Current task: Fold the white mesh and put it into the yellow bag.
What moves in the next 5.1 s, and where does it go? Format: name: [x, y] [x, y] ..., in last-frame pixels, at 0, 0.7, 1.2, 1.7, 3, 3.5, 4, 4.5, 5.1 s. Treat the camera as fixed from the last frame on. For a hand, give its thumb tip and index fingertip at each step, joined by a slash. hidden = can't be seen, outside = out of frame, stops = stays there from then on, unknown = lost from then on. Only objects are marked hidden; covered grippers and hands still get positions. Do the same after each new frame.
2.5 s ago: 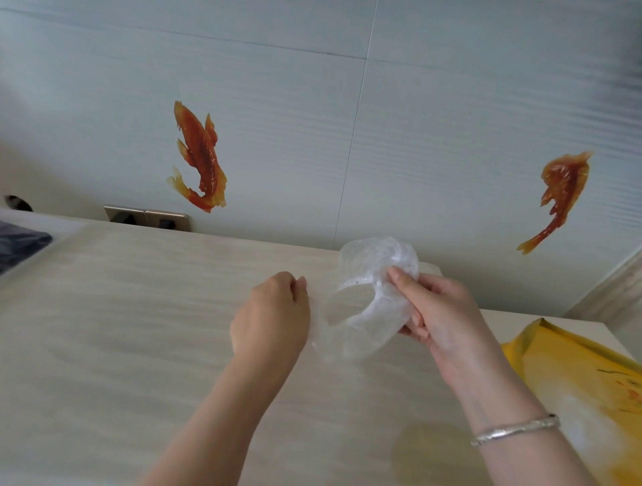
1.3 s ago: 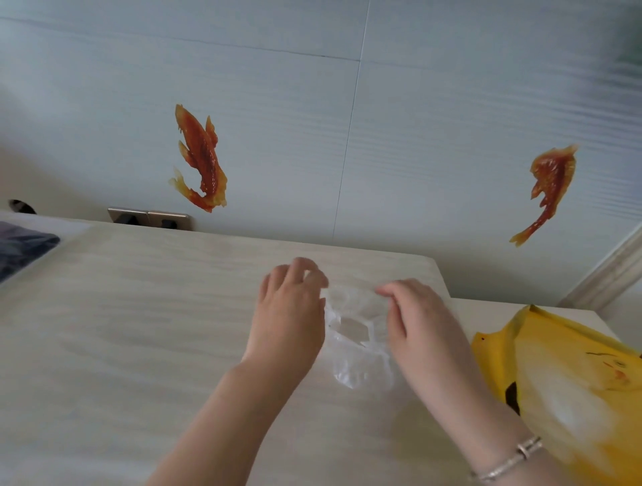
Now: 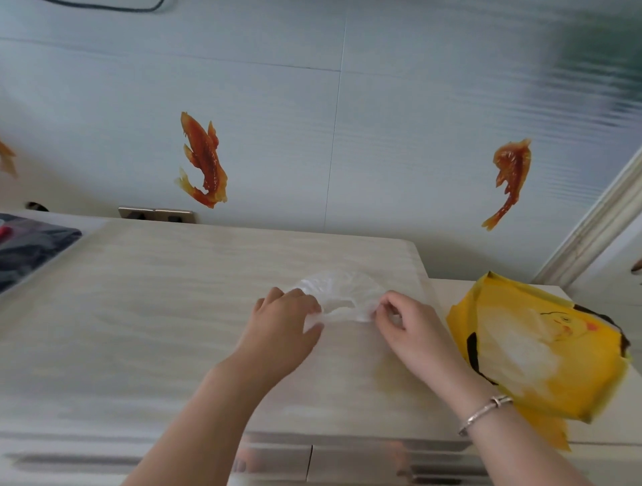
white mesh: [343, 296] [338, 292] [342, 284] [335, 289] [356, 306] [362, 307] [361, 303] [365, 306] [362, 300]
left hand: [324, 312]/[324, 298] [299, 282]/[312, 269] [335, 294]/[336, 264] [334, 298]/[322, 262] [319, 328]/[326, 317] [348, 329]/[348, 331] [342, 322]/[349, 308] [345, 315]/[363, 315] [355, 317]/[362, 313]
right hand: [377, 309]/[376, 323] [370, 267]/[378, 276] [351, 273]/[348, 252] [346, 289]/[347, 260] [355, 341]/[347, 331] [378, 310]/[379, 325] [381, 314]/[372, 301] [381, 311]/[366, 307] [377, 335]/[357, 301]

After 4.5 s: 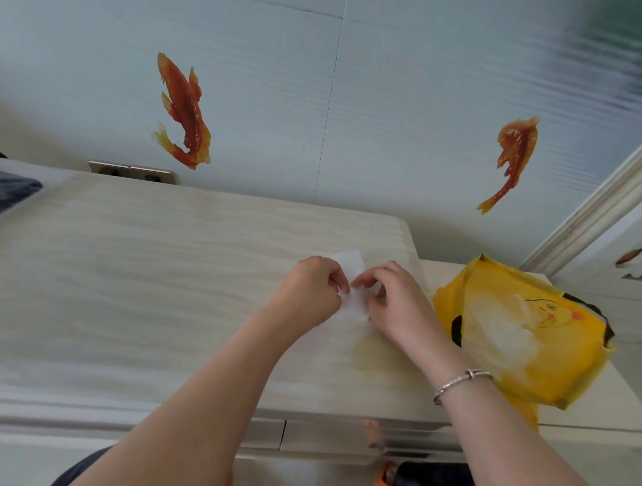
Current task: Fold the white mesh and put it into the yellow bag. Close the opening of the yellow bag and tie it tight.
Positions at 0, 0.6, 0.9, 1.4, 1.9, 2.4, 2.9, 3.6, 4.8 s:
white mesh: [351, 283] [348, 277] [345, 281] [355, 285] [350, 284] [354, 286] [374, 281] [489, 330] [420, 209]
yellow drawstring bag: [524, 336] [524, 336] [524, 336] [524, 336] [524, 336] [524, 336] [524, 336] [524, 336] [371, 263]
left hand: [328, 291]/[348, 292] [340, 294]/[347, 289] [349, 309]/[346, 288] [335, 279]/[322, 303] [332, 267]/[327, 254] [348, 286]/[341, 275] [344, 268]/[352, 261] [473, 305]/[479, 292] [330, 215]/[309, 206]
right hand: [367, 289]/[351, 284] [361, 313]/[343, 277] [360, 303]/[344, 277] [371, 288]/[372, 294] [360, 274]/[371, 269] [365, 275]/[358, 262] [397, 276]/[400, 271] [509, 323]/[517, 315] [476, 219]/[450, 193]

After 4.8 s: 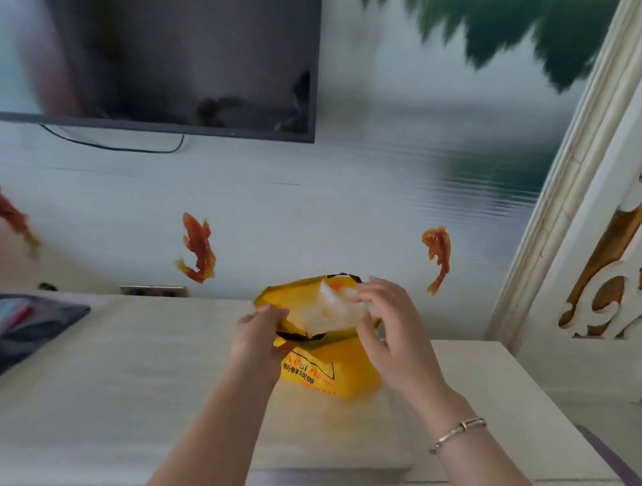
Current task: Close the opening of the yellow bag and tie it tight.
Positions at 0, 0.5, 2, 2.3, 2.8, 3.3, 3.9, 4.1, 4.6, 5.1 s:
yellow drawstring bag: [321, 341] [296, 343] [309, 336] [307, 337] [321, 331] [347, 349] [343, 339] [328, 347] [325, 350] [320, 357]
left hand: [289, 311]/[278, 307] [260, 298]/[236, 278] [274, 296]/[271, 293] [285, 306]/[279, 305] [293, 276]/[295, 280] [376, 328]/[365, 288] [338, 307]/[325, 314] [323, 314]/[315, 316] [325, 320]/[324, 322] [324, 330]/[324, 326]
right hand: [361, 307]/[351, 293] [312, 308]/[312, 295] [322, 306]/[320, 299] [323, 300]/[317, 297] [343, 290]/[332, 277] [354, 304]/[358, 302] [370, 275]/[377, 277] [362, 296]/[360, 288] [353, 275]/[347, 270] [359, 305]/[354, 291]

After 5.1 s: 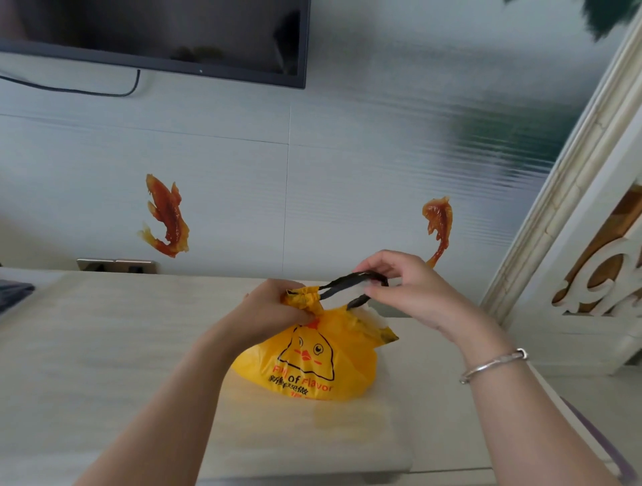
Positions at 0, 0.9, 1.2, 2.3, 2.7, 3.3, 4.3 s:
yellow drawstring bag: [313, 351] [313, 341] [323, 338] [320, 345] [316, 352] [301, 371] [341, 367]
left hand: [318, 318]/[318, 313] [321, 295]/[315, 296] [312, 288]/[280, 262] [322, 304]/[325, 324] [308, 307]/[314, 331] [344, 301]/[330, 269] [329, 267]/[348, 273]
right hand: [361, 289]/[355, 273] [356, 268]/[369, 271] [343, 278]/[335, 296] [363, 241]/[349, 251] [317, 263]/[315, 279] [314, 253]/[306, 274] [386, 240]/[379, 242]

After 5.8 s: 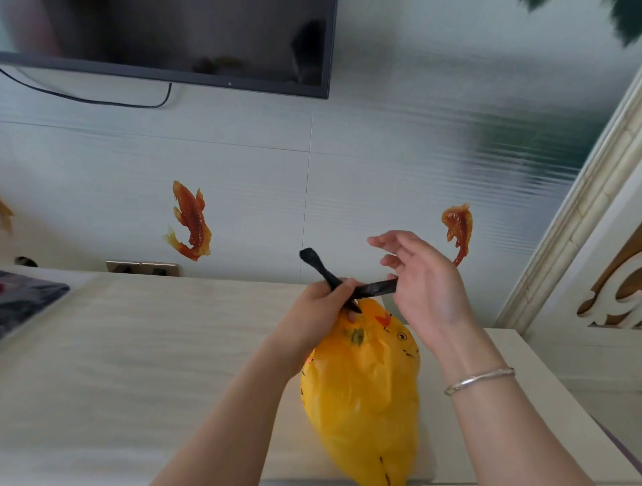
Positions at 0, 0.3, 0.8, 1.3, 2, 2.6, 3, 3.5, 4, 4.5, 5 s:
yellow drawstring bag: [361, 391] [387, 397] [374, 356] [385, 366] [373, 393] [364, 395] [360, 385] [355, 377] [357, 375] [371, 378] [372, 379]
left hand: [355, 273]/[370, 295] [357, 286]/[363, 297] [363, 322]/[364, 307] [343, 300]/[345, 287] [361, 300]/[360, 294] [360, 294]/[377, 290] [363, 288]/[372, 284] [339, 271]/[344, 302] [322, 284]/[317, 322] [333, 288]/[332, 326] [324, 286]/[328, 322]
right hand: [395, 237]/[379, 241] [397, 249]/[389, 245] [372, 281]/[352, 285] [368, 285]/[356, 293] [368, 308]/[357, 306] [369, 308]/[368, 308] [380, 287]/[379, 285] [387, 286]/[376, 285] [409, 288]/[402, 292] [399, 292]/[410, 318] [406, 291]/[403, 315]

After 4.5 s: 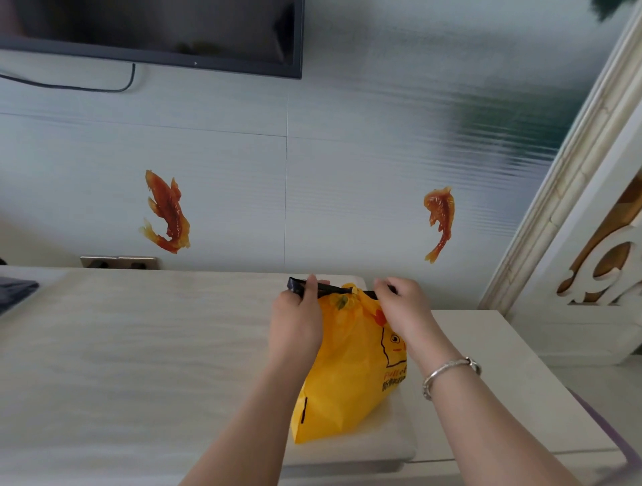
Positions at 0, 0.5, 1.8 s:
yellow drawstring bag: [349, 363] [351, 364] [354, 285]
left hand: [310, 274]/[308, 312] [300, 272]/[305, 308] [333, 270]/[321, 254]
right hand: [378, 276]/[388, 301] [385, 275]/[382, 299] [374, 274]/[376, 265]

